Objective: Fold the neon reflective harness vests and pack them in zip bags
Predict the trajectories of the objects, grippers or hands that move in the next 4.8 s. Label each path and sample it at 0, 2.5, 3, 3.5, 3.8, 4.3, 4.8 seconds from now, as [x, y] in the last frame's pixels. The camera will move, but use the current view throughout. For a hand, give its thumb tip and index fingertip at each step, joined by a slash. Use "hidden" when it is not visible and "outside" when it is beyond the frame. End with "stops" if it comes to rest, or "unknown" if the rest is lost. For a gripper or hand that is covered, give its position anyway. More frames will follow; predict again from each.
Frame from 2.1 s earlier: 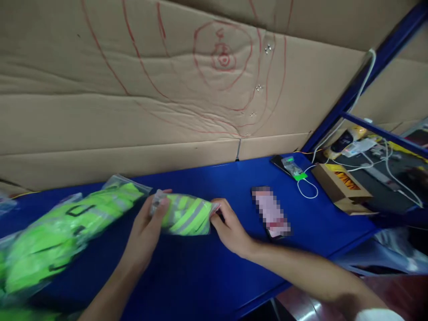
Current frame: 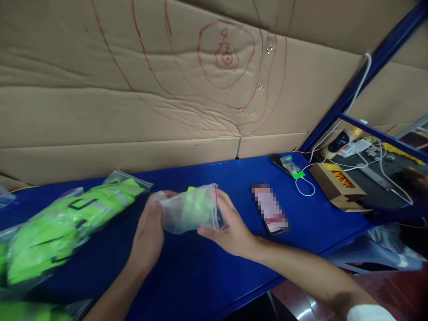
neon reflective harness vest: [194, 208] [176, 198] [202, 209] [199, 205] [201, 209] [196, 218] [203, 211]
clear plastic zip bag: [189, 210] [283, 160] stops
right hand: [196, 231]/[202, 193] [199, 219]/[199, 191] [194, 221]/[202, 187] [214, 224]/[195, 208] [208, 212]/[208, 186] [210, 210]/[210, 193] [222, 192]/[220, 182]

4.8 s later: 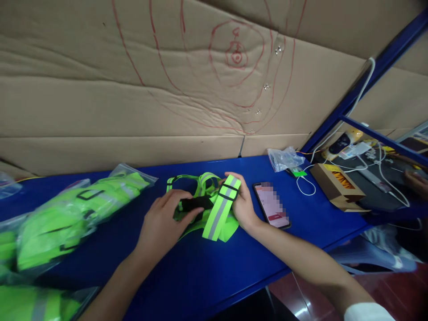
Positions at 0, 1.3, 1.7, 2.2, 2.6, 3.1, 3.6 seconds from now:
neon reflective harness vest: [207, 205] [194, 200] [192, 199] [193, 197] [196, 194] [198, 196] [197, 199]
left hand: [197, 206]/[193, 199] [191, 209]/[197, 211] [198, 210]/[196, 198] [195, 210]/[196, 204] [197, 209]/[197, 203] [198, 211]/[199, 203] [200, 215]/[200, 207]
right hand: [226, 188]/[225, 178] [203, 215]/[201, 191] [206, 213]/[202, 189] [204, 216]/[200, 191] [204, 218]/[202, 190] [207, 220]/[204, 192] [211, 223]/[204, 195]

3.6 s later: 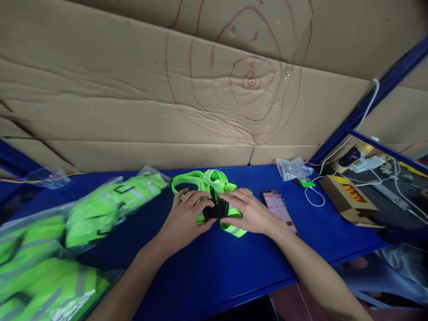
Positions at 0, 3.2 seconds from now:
right hand: [222, 222]/[217, 196] [327, 182]/[333, 184]

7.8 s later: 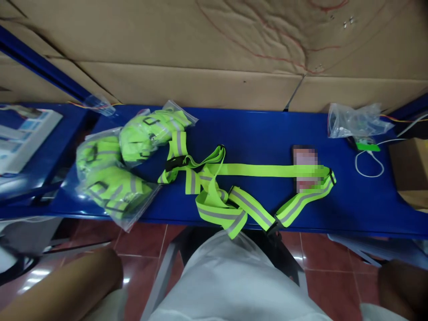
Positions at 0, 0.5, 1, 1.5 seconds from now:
neon reflective harness vest: [221, 187] [226, 185] [251, 178] [245, 175]

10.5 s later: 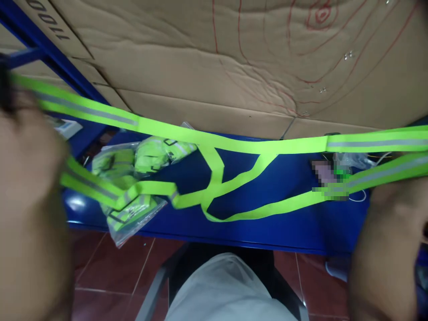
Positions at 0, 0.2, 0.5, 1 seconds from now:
neon reflective harness vest: hidden [229, 171] [244, 179] [240, 179]

